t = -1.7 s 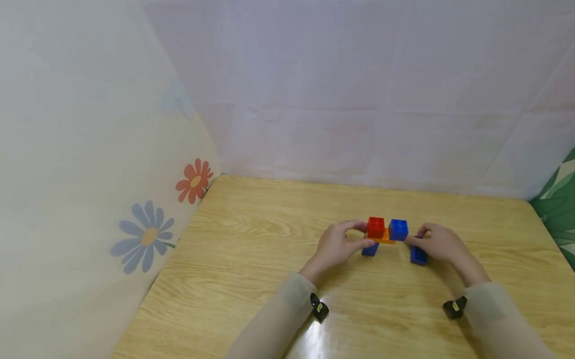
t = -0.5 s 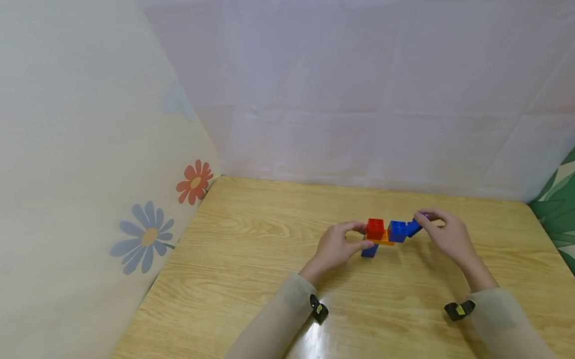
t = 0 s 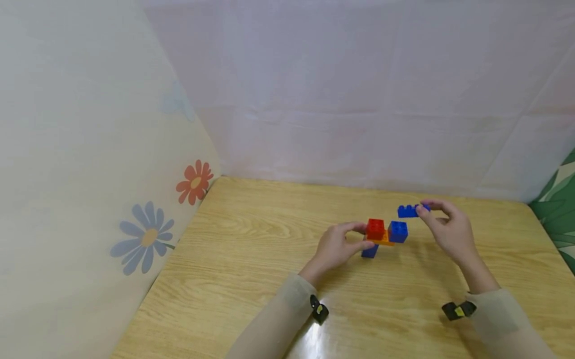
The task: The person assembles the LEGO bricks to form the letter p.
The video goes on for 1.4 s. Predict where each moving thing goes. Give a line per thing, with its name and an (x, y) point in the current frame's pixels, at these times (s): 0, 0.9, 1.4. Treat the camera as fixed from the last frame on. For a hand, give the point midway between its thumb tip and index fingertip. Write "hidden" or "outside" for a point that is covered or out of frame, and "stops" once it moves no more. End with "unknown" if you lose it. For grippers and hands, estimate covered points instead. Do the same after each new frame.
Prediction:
flat blue rectangular LEGO brick: (412, 210) (396, 213) (389, 219)
right hand: (398, 205) (383, 213) (377, 219)

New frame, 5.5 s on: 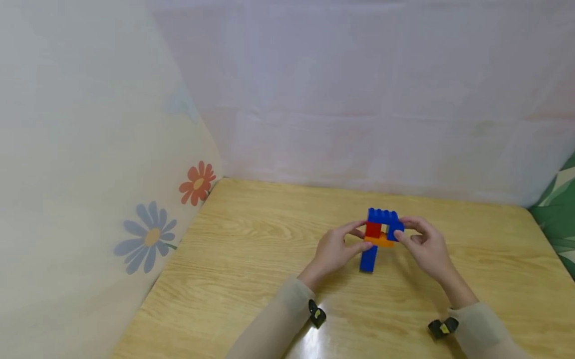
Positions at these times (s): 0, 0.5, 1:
LEGO stack of blue, orange and red bricks: (372, 243) (366, 245) (360, 249)
rounded blue LEGO brick: (395, 230) (387, 232) (379, 237)
flat blue rectangular LEGO brick: (383, 216) (374, 217) (367, 223)
left hand: (351, 231) (343, 232) (338, 237)
right hand: (377, 226) (365, 229) (357, 237)

